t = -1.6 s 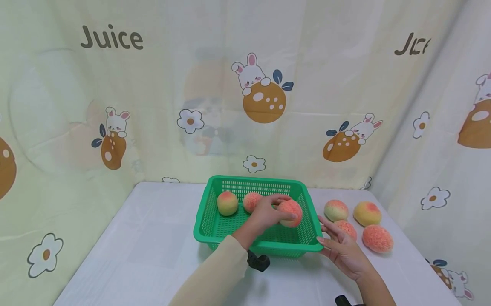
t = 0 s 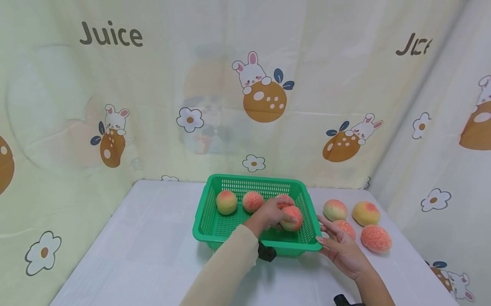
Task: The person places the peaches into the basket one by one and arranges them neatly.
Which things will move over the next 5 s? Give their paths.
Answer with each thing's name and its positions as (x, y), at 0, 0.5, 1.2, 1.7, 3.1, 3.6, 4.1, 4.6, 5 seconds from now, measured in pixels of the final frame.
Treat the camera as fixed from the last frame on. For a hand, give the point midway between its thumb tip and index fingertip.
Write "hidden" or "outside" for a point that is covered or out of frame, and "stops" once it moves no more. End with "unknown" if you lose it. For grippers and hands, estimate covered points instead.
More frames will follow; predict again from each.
left hand: (301, 211) (299, 213) (298, 215) (298, 215) (283, 210) (261, 205) (229, 205) (203, 207) (200, 205)

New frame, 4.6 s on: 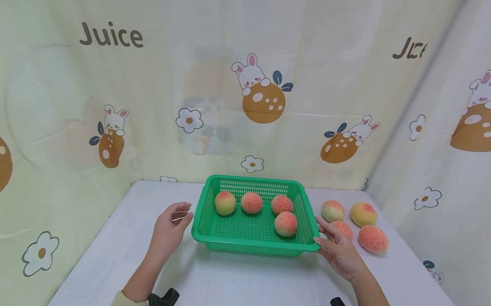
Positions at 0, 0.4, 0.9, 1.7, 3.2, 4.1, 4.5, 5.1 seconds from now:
right hand: (320, 224) (321, 224) (321, 223) (332, 227) (345, 228) (344, 224) stops

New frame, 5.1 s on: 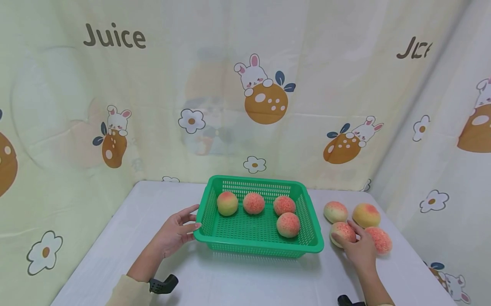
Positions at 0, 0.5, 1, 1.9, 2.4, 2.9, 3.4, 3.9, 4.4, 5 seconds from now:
pale green and pink speckled peach: (342, 235) (343, 235) (343, 235) (342, 236) (342, 235) (342, 233) (338, 228) (330, 221) (317, 219) (300, 218)
right hand: (345, 224) (345, 224) (345, 225) (345, 226) (346, 225) (345, 222) (342, 217) (335, 210) (323, 207) (306, 207)

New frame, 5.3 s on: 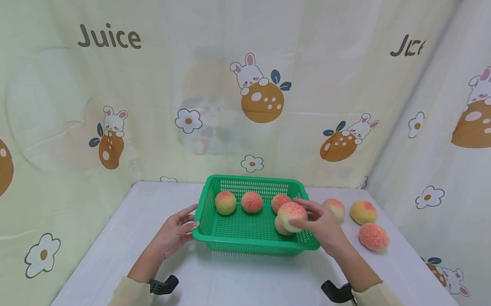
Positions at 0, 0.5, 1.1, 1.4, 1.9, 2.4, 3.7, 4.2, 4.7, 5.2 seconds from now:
pale green and pink speckled peach: (292, 217) (284, 216) (276, 215) (272, 214) (267, 212) (262, 210) (256, 215) (255, 217) stops
right hand: (299, 206) (289, 205) (281, 204) (277, 204) (272, 202) (267, 201) (260, 207) (259, 209) stops

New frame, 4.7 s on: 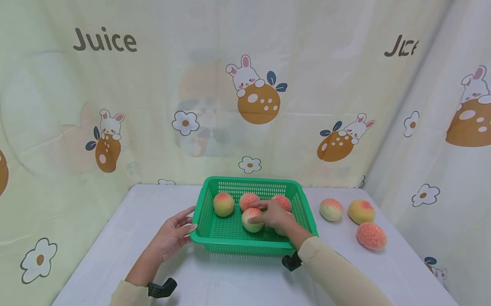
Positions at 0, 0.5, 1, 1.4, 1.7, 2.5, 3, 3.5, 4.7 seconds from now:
right hand: (258, 211) (257, 212) (257, 212) (257, 213) (256, 214) (257, 213) (261, 209) (270, 205) (307, 202)

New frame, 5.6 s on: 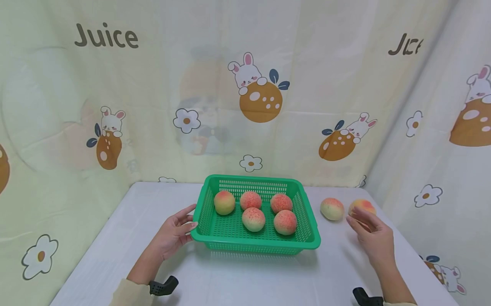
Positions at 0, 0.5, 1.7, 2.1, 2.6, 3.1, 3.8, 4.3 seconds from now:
large coral pink peach: (372, 236) (372, 236) (372, 235) (372, 236) (372, 236) (370, 239) (366, 239) (358, 234)
right hand: (355, 210) (373, 215) (378, 223) (377, 222) (377, 223) (375, 225) (370, 225) (362, 223)

